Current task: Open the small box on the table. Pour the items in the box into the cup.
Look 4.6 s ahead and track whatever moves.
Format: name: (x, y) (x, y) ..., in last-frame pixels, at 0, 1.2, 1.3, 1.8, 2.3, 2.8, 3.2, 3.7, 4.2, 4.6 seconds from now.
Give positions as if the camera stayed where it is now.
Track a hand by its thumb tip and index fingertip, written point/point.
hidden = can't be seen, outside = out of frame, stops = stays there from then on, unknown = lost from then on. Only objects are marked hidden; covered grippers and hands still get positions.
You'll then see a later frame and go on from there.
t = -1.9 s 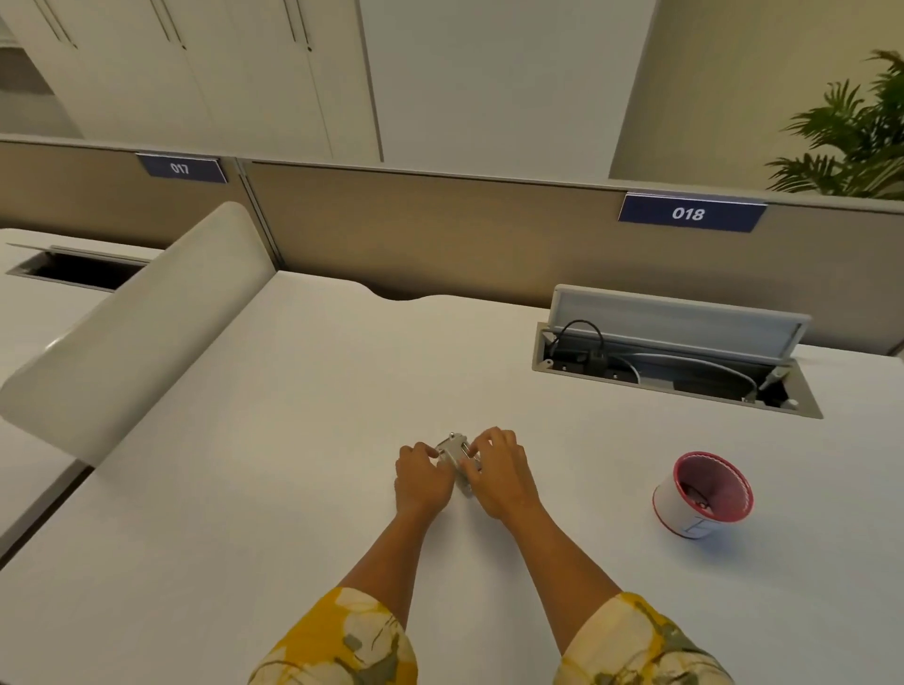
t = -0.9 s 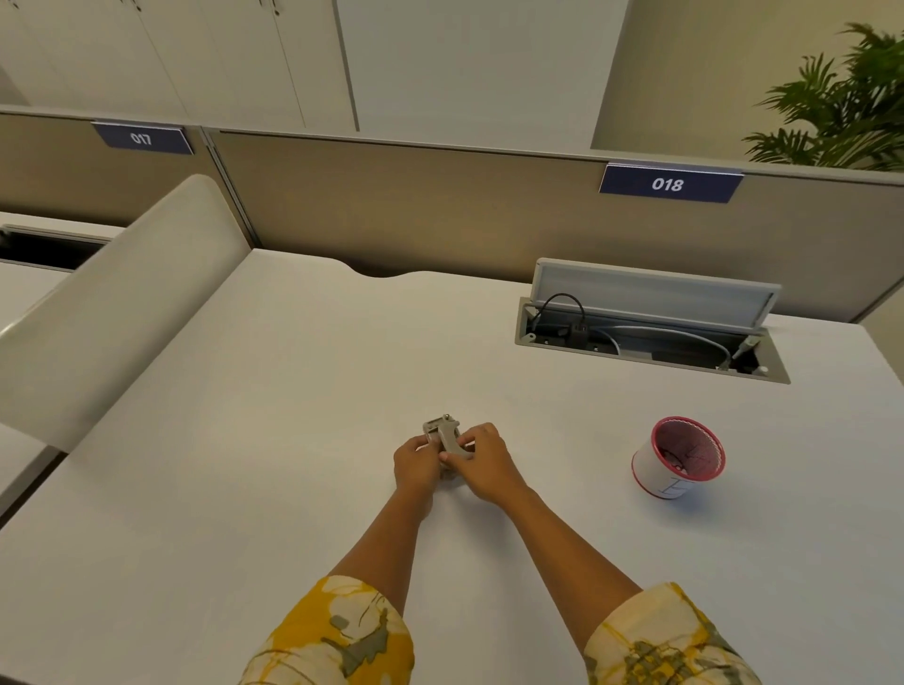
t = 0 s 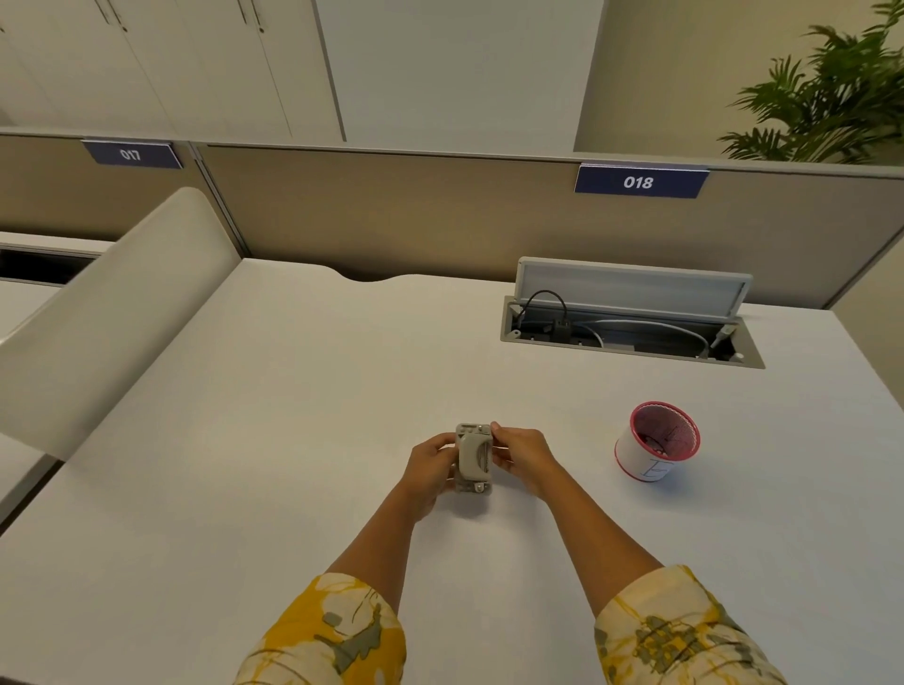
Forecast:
grey hole punch (small box body): (473, 458) (472, 447) (469, 448) (475, 446) (498, 419) (496, 411) (494, 411) (513, 425) (527, 470) (533, 490)
left hand: (462, 458)/(474, 445) (445, 428)/(470, 443) (448, 425)/(474, 440) (453, 424)/(477, 433) (485, 426)/(504, 422) (478, 420)/(501, 415) (469, 422)/(479, 418) (455, 435)/(468, 430) (449, 437)/(468, 437) (456, 437)/(475, 436)
right hand: (492, 426)/(483, 433) (454, 443)/(473, 414) (452, 449)/(471, 414) (456, 444)/(474, 408) (483, 404)/(508, 381) (489, 387)/(509, 371) (509, 384)/(510, 377) (535, 402)/(527, 393) (544, 451)/(531, 446) (555, 470)/(542, 466)

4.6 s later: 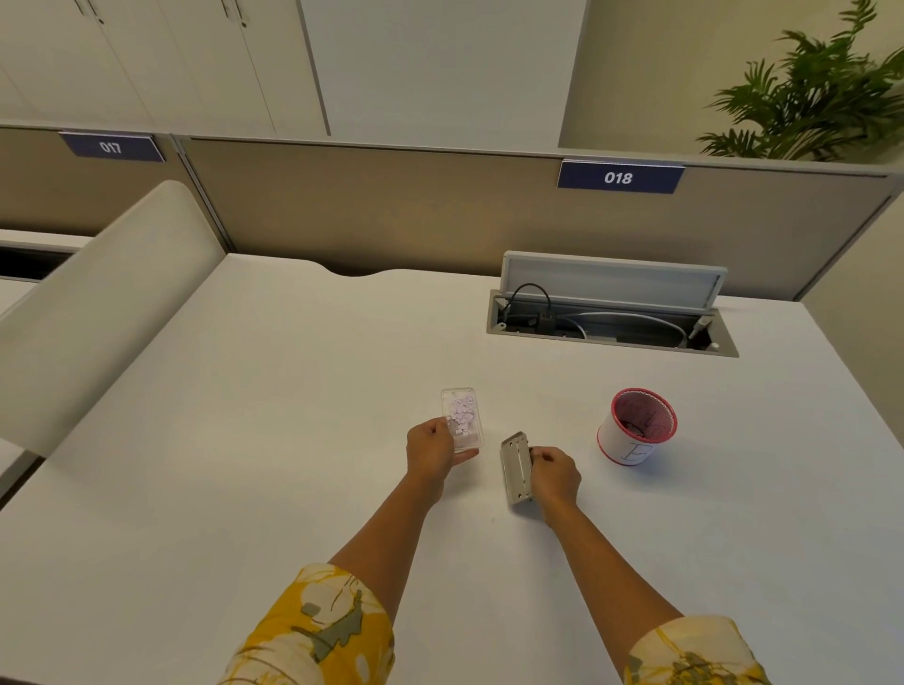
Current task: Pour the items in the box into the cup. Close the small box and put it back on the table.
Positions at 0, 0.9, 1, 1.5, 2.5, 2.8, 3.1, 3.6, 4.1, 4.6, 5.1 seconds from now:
grey hole punch (small box body): (517, 469) (554, 471) (554, 471) (554, 471) (554, 471) (554, 471) (554, 471) (554, 471) (554, 471) (554, 471) (515, 475)
clear plastic tray: (462, 419) (531, 390) (546, 386) (646, 405) (651, 418) (649, 419) (650, 416) (661, 402) (559, 394) (462, 418) (472, 449)
left hand: (443, 426)/(461, 424) (518, 404)/(524, 396) (532, 400)/(532, 390) (611, 429)/(598, 401) (628, 458)/(633, 419) (625, 458)/(633, 420) (624, 459)/(633, 419) (639, 459)/(634, 408) (563, 393)/(553, 388) (468, 416)/(475, 415) (475, 454)/(485, 450)
right hand: (540, 456)/(527, 453) (550, 408)/(540, 410) (561, 408)/(557, 403) (676, 423)/(682, 421) (666, 422)/(673, 408) (669, 425)/(675, 413) (672, 428)/(677, 416) (687, 424)/(694, 424) (570, 425)/(574, 418) (543, 453)/(559, 456) (516, 466)/(524, 471)

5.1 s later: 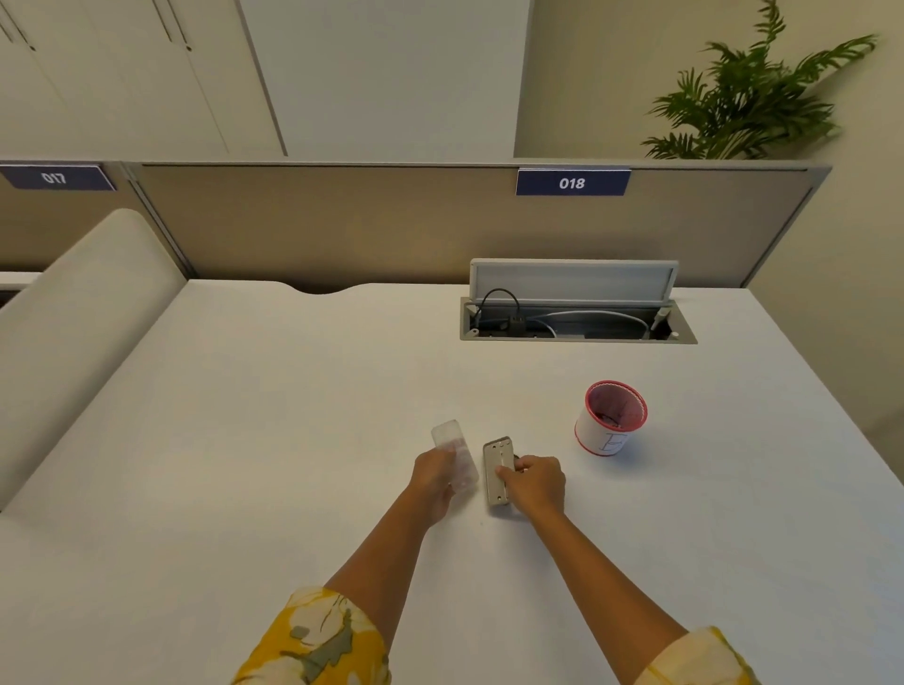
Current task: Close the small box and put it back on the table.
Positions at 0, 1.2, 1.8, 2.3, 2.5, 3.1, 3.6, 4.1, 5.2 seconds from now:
grey hole punch (small box body): (499, 472) (469, 427) (474, 421) (484, 447) (483, 444) (474, 435) (467, 432) stops
left hand: (459, 459)/(468, 454) (448, 421)/(483, 412) (463, 422)/(491, 419) (476, 423)/(490, 420) (484, 425)/(490, 417) (472, 428)/(468, 412) (467, 437)/(454, 414) (469, 433)/(450, 414) (469, 441)/(451, 411)
right hand: (500, 467)/(508, 471) (463, 434)/(467, 414) (467, 423)/(470, 408) (500, 419)/(488, 418) (498, 418)/(489, 415) (491, 426)/(487, 418) (497, 444)/(491, 436) (494, 443)/(487, 438) (491, 454)/(485, 433)

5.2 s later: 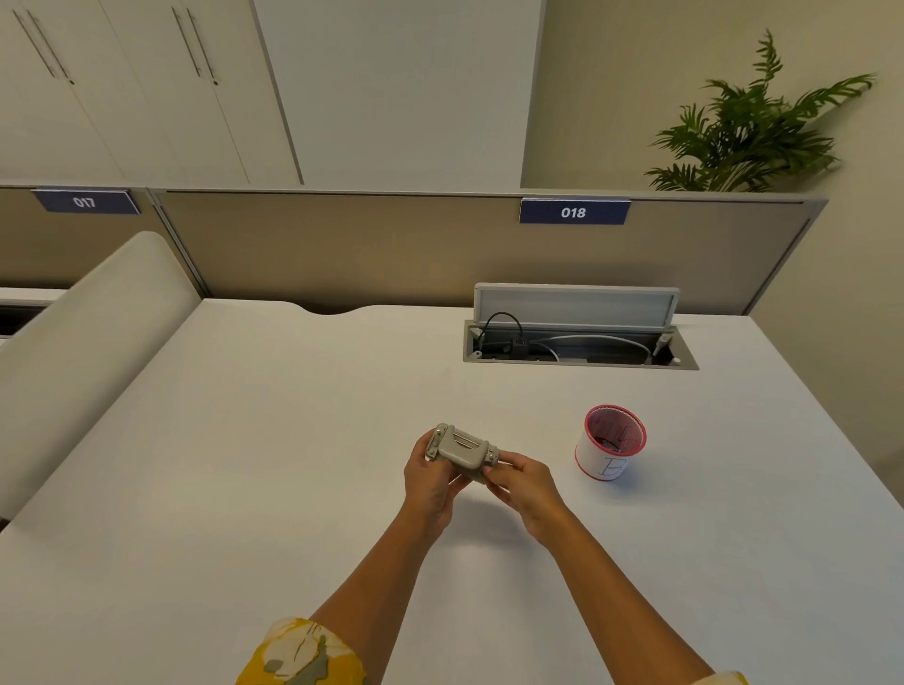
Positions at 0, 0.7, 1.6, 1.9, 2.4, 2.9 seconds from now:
grey hole punch (small box body): (462, 451) (460, 451) (442, 442) (424, 427) (419, 385) (417, 361)
left hand: (468, 462)/(452, 432) (461, 465)/(451, 430) (420, 430)/(418, 427) (423, 423)/(404, 414) (419, 384)/(406, 378) (415, 364)/(411, 354)
right hand: (490, 475)/(485, 454) (486, 475)/(486, 451) (461, 449)/(471, 433) (450, 432)/(453, 421) (446, 386)/(448, 375) (435, 385)/(443, 358)

